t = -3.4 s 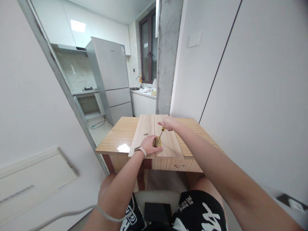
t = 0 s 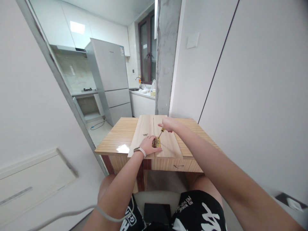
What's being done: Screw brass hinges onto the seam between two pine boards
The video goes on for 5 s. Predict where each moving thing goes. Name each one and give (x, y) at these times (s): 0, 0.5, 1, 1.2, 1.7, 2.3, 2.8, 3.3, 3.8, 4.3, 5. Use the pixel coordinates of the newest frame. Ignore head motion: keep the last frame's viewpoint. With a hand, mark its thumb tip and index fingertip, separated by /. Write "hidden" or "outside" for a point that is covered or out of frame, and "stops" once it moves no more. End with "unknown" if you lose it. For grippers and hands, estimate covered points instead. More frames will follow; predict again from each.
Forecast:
right hand: (158, 126)/(166, 131) (158, 130)/(162, 128) (162, 131)/(161, 129) (159, 131)/(163, 129) (161, 132)/(160, 129) (161, 130)/(161, 128) (159, 126)/(165, 129) (157, 129)/(162, 128) (163, 130)/(161, 127) stops

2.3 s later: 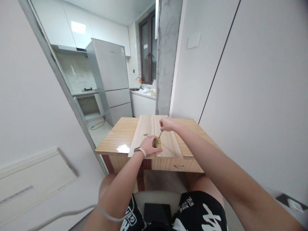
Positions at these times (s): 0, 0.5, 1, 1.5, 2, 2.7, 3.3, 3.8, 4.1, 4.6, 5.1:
right hand: (162, 130)/(162, 128) (159, 126)/(165, 129) (158, 129)/(163, 128) (163, 130)/(161, 127) (161, 128)/(163, 127) (162, 129)/(162, 127) (160, 126)/(159, 121) (158, 132)/(159, 132) (157, 140)/(159, 139) (153, 132)/(152, 132) (149, 134)/(149, 133)

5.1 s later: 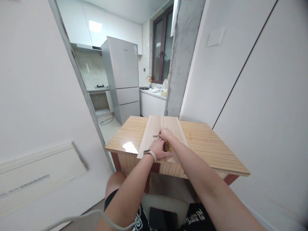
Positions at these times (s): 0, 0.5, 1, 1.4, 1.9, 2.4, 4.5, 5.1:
yellow and black screwdriver: hidden (170, 117) (168, 133) (167, 134) (165, 134) (164, 134) hidden (165, 134)
left hand: (173, 154)/(169, 141) (167, 147)/(167, 139) (160, 142)/(164, 139) (160, 142)/(164, 139) (160, 143)/(164, 139) (160, 143)/(164, 140) (161, 143)/(166, 140) (167, 143)/(167, 142)
right hand: (159, 136)/(160, 136) (168, 112)/(170, 121) (170, 117)/(170, 128) (169, 119)/(168, 129) (167, 119)/(166, 130) (166, 121)/(164, 131) unknown

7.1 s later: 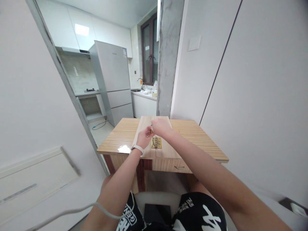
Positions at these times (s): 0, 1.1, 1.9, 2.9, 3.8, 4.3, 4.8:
left hand: (155, 134)/(154, 130) (157, 132)/(154, 131) (156, 133)/(155, 128) (155, 132)/(154, 126) (153, 132)/(151, 130) (155, 130)/(153, 120) (153, 129)/(156, 122)
right hand: (150, 127)/(154, 128) (152, 126)/(155, 126) (154, 130)/(151, 130) (152, 129)/(149, 129) (150, 127)/(152, 128) (153, 128)/(149, 125) (164, 138)/(164, 139)

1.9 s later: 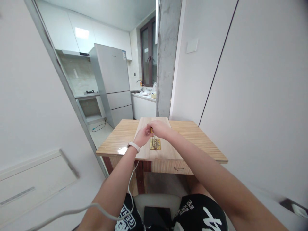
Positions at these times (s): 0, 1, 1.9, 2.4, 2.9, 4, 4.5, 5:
left hand: (155, 134)/(154, 129) (154, 134)/(153, 127) (152, 134)/(150, 131) (154, 132)/(152, 122) (153, 130)/(155, 124) (155, 128)/(158, 124) stops
right hand: (153, 131)/(150, 131) (151, 130)/(149, 130) (149, 129)/(151, 129) (152, 130)/(148, 126) (164, 140)/(163, 141) stops

